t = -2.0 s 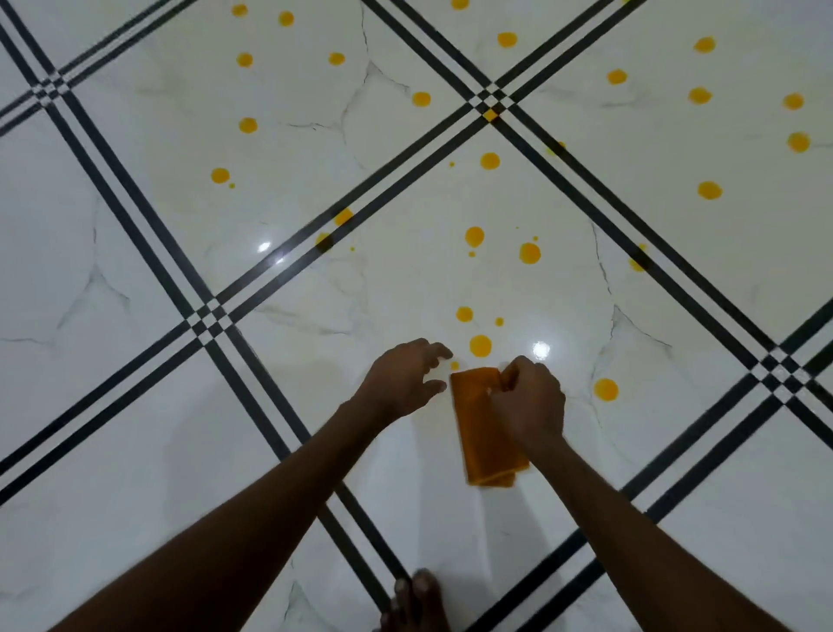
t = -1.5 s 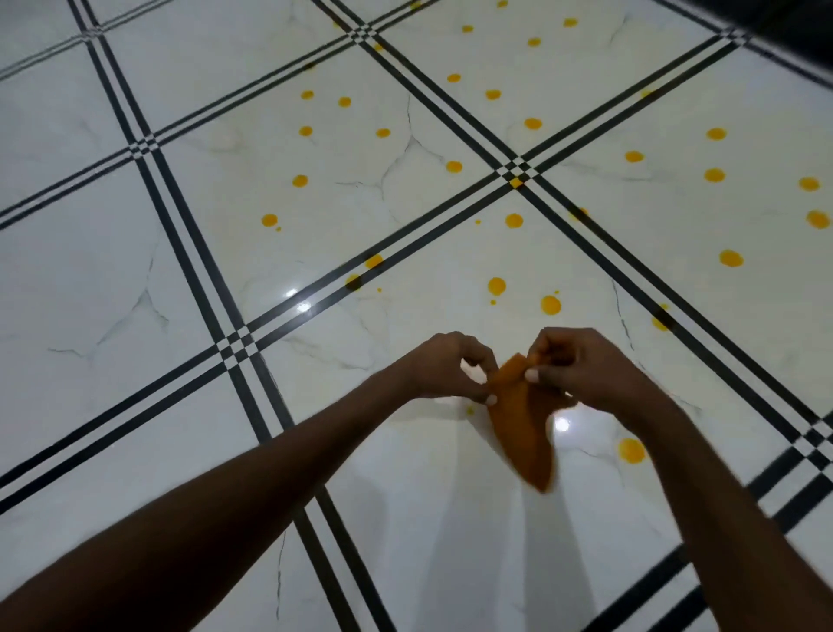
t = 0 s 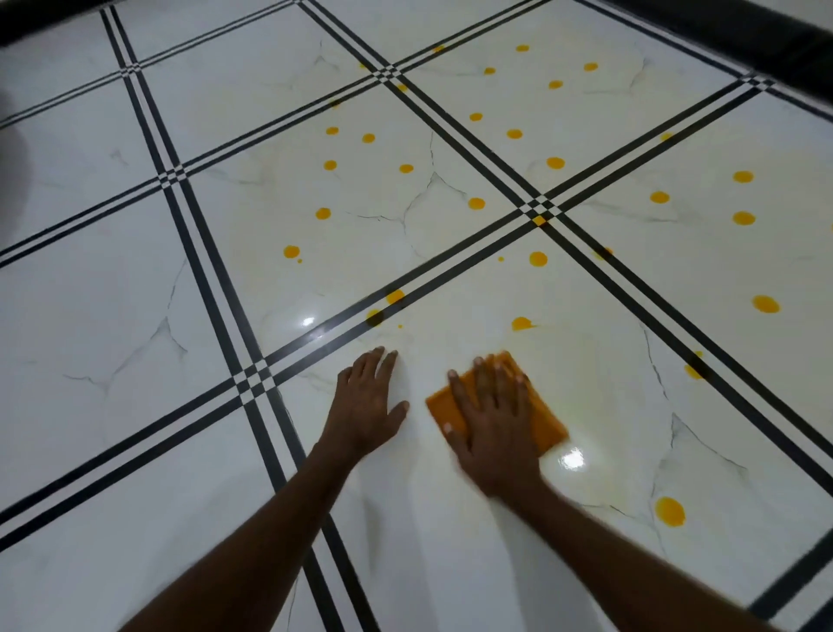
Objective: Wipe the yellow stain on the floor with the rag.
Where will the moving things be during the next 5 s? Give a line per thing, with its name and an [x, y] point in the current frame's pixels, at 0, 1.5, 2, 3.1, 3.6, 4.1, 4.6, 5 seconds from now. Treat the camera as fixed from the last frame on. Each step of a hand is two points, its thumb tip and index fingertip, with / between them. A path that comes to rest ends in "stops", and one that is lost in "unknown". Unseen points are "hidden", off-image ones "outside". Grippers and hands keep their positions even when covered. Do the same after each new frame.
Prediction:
orange rag: [497, 417] [487, 291] [554, 282] [564, 301] [577, 312] [639, 335] [722, 431] [739, 413]
left hand: [409, 401]/[391, 352] [396, 369]/[362, 298] [432, 363]/[418, 278] [501, 359]/[469, 277] [509, 358]/[474, 278] [542, 365]/[512, 284] [573, 395]/[561, 317] [570, 390]/[561, 319]
right hand: [448, 421]/[457, 367] [454, 286]/[461, 252] [520, 267]/[543, 239] [528, 320]/[527, 275] [537, 329]/[542, 283] [602, 338]/[608, 296] [669, 417]/[702, 375] [684, 400]/[720, 361]

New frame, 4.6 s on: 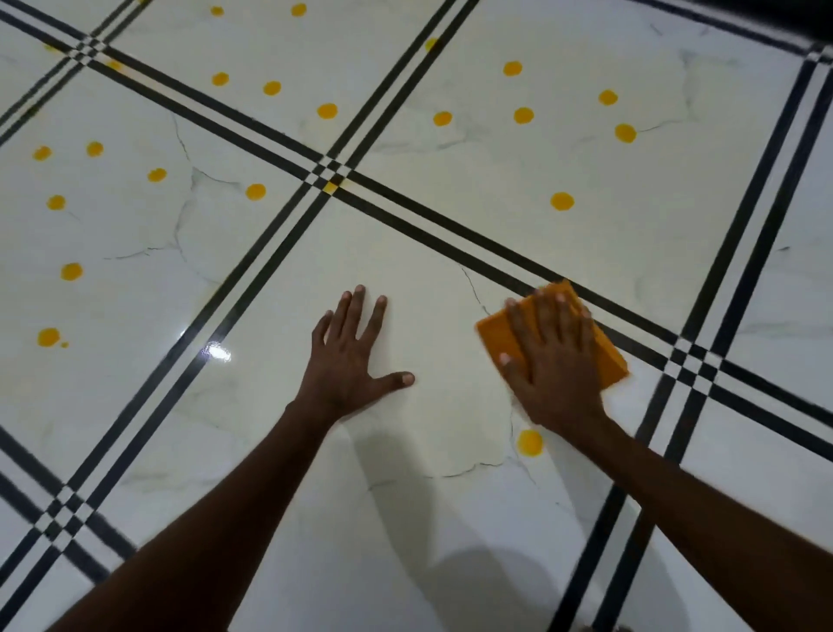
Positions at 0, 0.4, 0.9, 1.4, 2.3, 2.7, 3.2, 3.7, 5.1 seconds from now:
orange rag: [552, 348] [561, 323] [524, 349] [502, 308] [526, 238] [606, 90] [580, 218] [471, 224] [501, 93]
left hand: [414, 373]/[378, 296] [411, 369]/[379, 297] [406, 340]/[377, 284] [414, 314]/[389, 262] [419, 219]/[414, 203] [409, 213]/[406, 190] [420, 242]/[403, 196] [363, 242]/[302, 196] [434, 210]/[409, 121]
right hand: [507, 353]/[522, 300] [516, 329]/[534, 278] [474, 358]/[494, 301] [454, 326]/[461, 271] [555, 225]/[565, 230] [585, 123]/[583, 106] [538, 207]/[566, 176] [431, 233]/[445, 187] [469, 102]/[477, 72]

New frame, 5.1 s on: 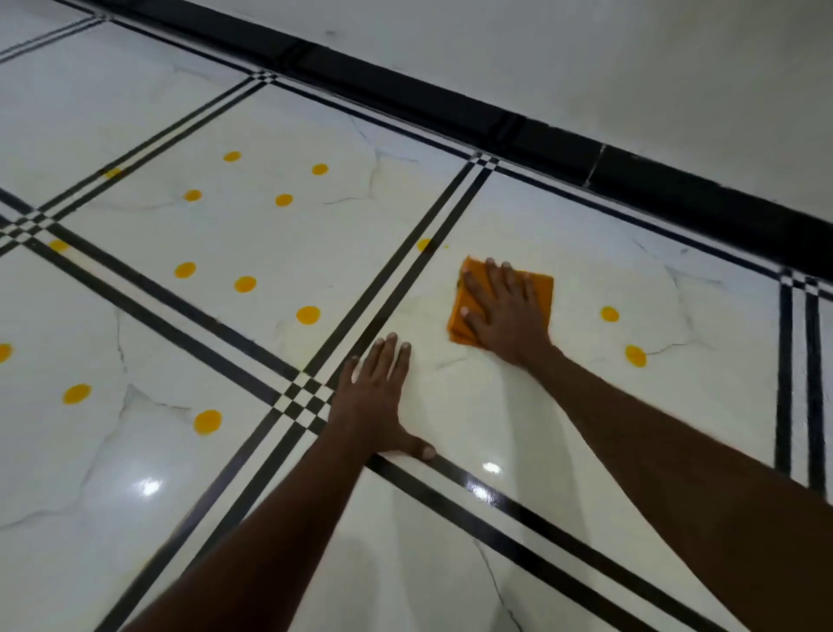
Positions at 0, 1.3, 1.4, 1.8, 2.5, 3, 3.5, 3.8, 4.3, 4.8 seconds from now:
orange rag: [501, 304] [508, 313] [507, 313] [498, 263] [588, 336] [565, 345] [524, 330] [516, 398] [424, 371] [356, 354]
left hand: [436, 450]/[403, 338] [447, 395]/[408, 305] [445, 396]/[407, 305] [442, 399]/[409, 306] [522, 394]/[483, 307] [512, 401]/[494, 319] [455, 414]/[436, 330] [417, 428]/[383, 346] [378, 444]/[329, 362] [340, 476]/[281, 403]
right hand: [468, 313]/[473, 277] [469, 307]/[494, 267] [463, 312]/[480, 273] [457, 258]/[469, 240] [546, 333]/[568, 298] [525, 342]/[539, 301] [486, 333]/[496, 294] [471, 396]/[497, 348] [380, 384]/[388, 330] [318, 375]/[316, 323]

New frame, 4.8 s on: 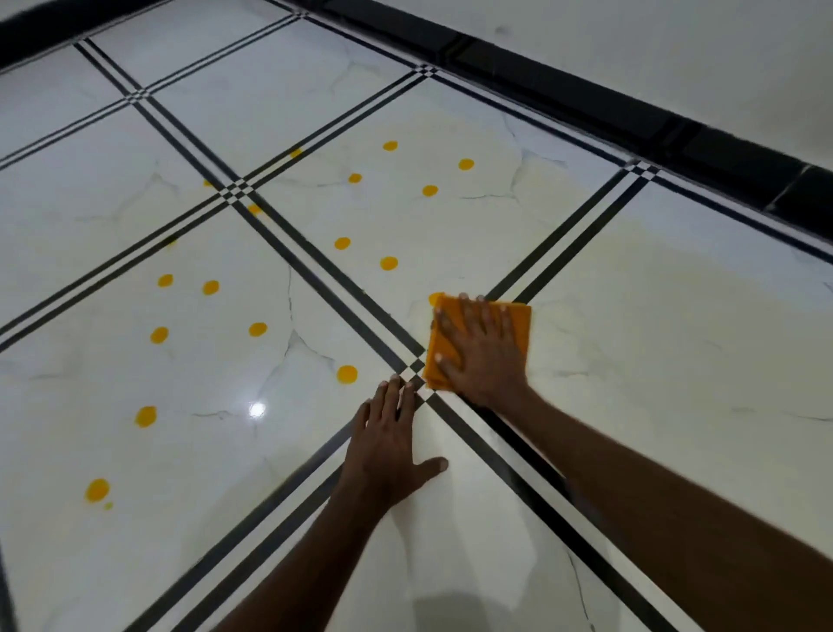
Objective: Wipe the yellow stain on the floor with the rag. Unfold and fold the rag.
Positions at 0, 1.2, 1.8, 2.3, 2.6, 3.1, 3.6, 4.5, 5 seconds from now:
orange rag: [478, 345] [487, 343] [471, 364] [458, 354] [425, 439] [407, 416] [405, 371] [148, 351] [182, 357]
left hand: [450, 451]/[409, 374] [436, 479]/[392, 394] [416, 476]/[382, 408] [377, 489]/[361, 420] [351, 497]/[293, 434] [335, 518]/[275, 437] [310, 492]/[284, 442] [70, 408]/[67, 372] [78, 292]/[109, 284]
right hand: [441, 357]/[446, 310] [444, 347]/[461, 305] [428, 384]/[439, 331] [417, 370]/[436, 326] [372, 463]/[382, 395] [358, 439]/[374, 376] [364, 354]/[380, 346] [153, 225]/[146, 230] [167, 218]/[198, 290]

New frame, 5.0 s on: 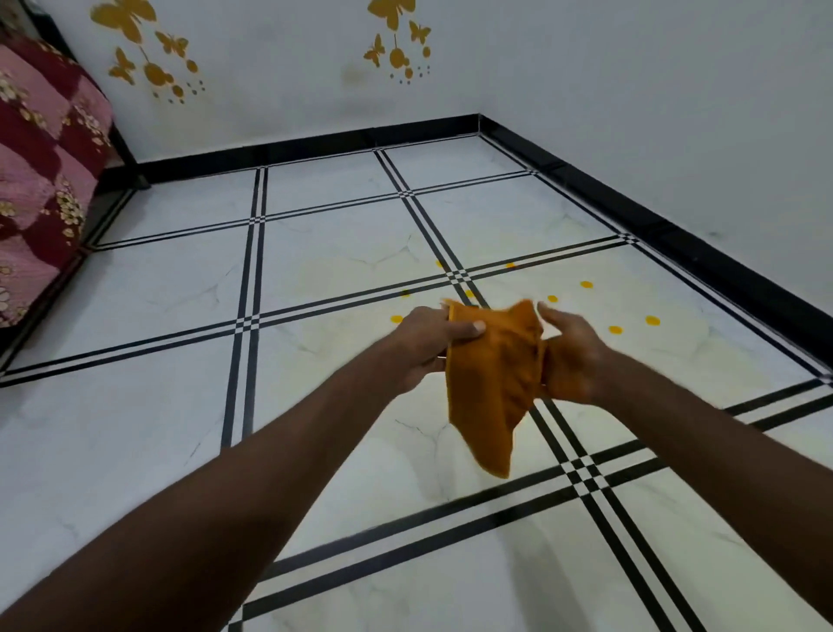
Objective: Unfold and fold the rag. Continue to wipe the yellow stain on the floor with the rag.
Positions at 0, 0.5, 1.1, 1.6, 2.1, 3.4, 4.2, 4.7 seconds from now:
orange rag: [492, 381] [479, 363] [389, 338] [384, 356] [394, 405] [391, 412] [382, 382] [343, 401]
left hand: [486, 328]/[468, 325] [454, 318]/[425, 291] [351, 293]/[345, 289] [347, 368]/[355, 364] [313, 395]/[309, 369] [309, 396]/[307, 366] [263, 395]/[273, 371] [266, 382]/[267, 364]
right hand: [528, 306]/[505, 345] [527, 306]/[527, 298] [424, 293]/[428, 283] [428, 366]/[418, 364] [384, 411]/[390, 385] [365, 419]/[381, 385] [358, 381]/[376, 357] [315, 409]/[330, 375]

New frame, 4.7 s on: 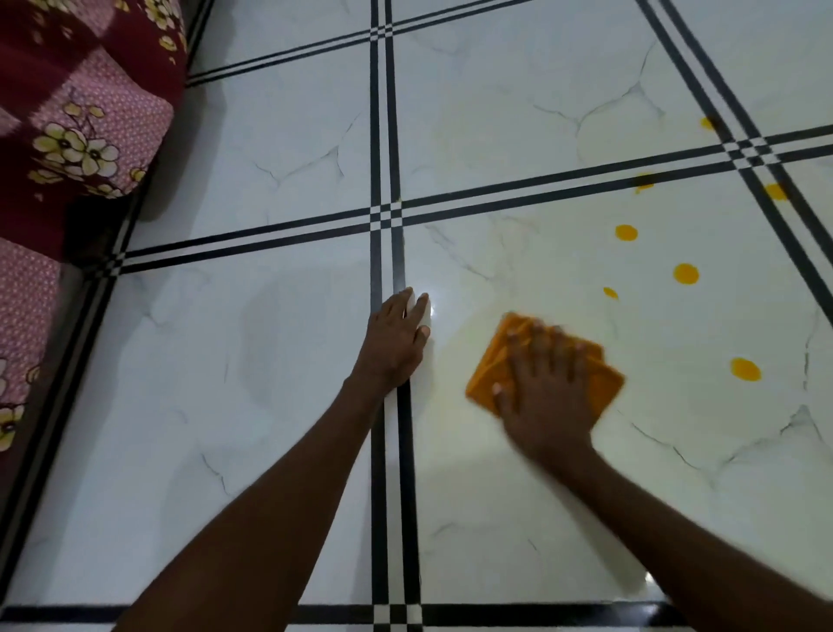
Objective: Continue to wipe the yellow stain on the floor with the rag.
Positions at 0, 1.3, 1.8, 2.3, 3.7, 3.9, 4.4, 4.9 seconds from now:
orange rag: [544, 379] [544, 315] [630, 304] [656, 327] [702, 361] outside [803, 403] [686, 290]
left hand: [424, 324]/[422, 293] [494, 305]/[479, 257] [548, 291]/[531, 223] [561, 288]/[541, 221] [622, 311]/[614, 251] [624, 311]/[611, 251] [623, 298]/[603, 222] [577, 281]/[556, 201]
right hand: [500, 383]/[521, 329] [504, 327]/[517, 276] [588, 300]/[618, 260] [616, 312]/[661, 280] [656, 348]/[693, 308] [792, 386]/outside [756, 366]/[832, 349] [637, 285]/[668, 248]

